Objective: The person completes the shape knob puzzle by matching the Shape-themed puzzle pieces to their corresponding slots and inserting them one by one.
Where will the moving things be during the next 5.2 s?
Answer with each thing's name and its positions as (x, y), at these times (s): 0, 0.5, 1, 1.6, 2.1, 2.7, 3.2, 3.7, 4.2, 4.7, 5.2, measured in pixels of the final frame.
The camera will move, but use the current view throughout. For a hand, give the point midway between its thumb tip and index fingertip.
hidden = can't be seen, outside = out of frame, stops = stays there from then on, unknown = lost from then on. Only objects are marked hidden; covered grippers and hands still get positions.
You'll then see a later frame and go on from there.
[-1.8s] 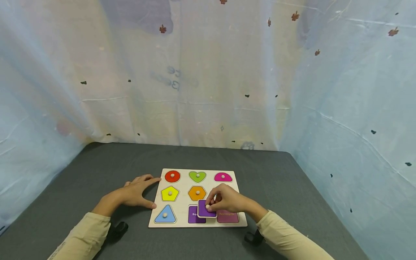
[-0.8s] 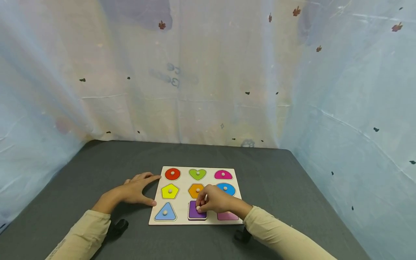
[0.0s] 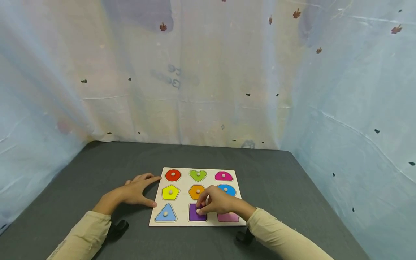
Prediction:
right hand: (195, 213) (202, 208) (214, 207) (231, 208) (244, 210) (268, 212) (284, 226) unknown

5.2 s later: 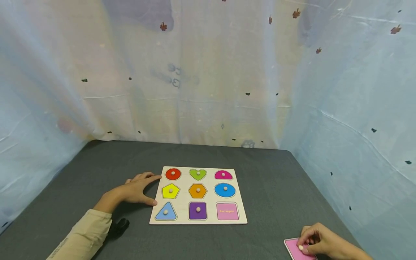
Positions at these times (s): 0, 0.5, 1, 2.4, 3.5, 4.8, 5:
pink rectangle puzzle piece: (300, 250) (295, 240) (288, 231) (267, 213) (250, 206) (231, 209) (230, 209)
right hand: (299, 250) (293, 239) (287, 231) (265, 212) (247, 206) (229, 209) (227, 210)

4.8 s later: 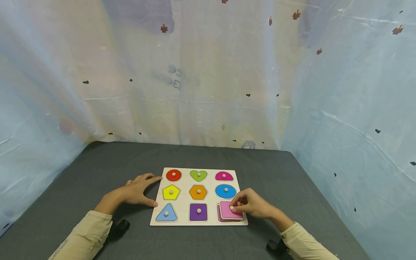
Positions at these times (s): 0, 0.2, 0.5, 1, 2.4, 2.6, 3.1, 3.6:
left hand: (157, 192) (157, 192) (157, 192) (157, 192) (157, 192) (157, 192) (157, 190) (157, 182)
right hand: (229, 211) (228, 211) (226, 212) (225, 212) (220, 192) (219, 191) (219, 189) (220, 185)

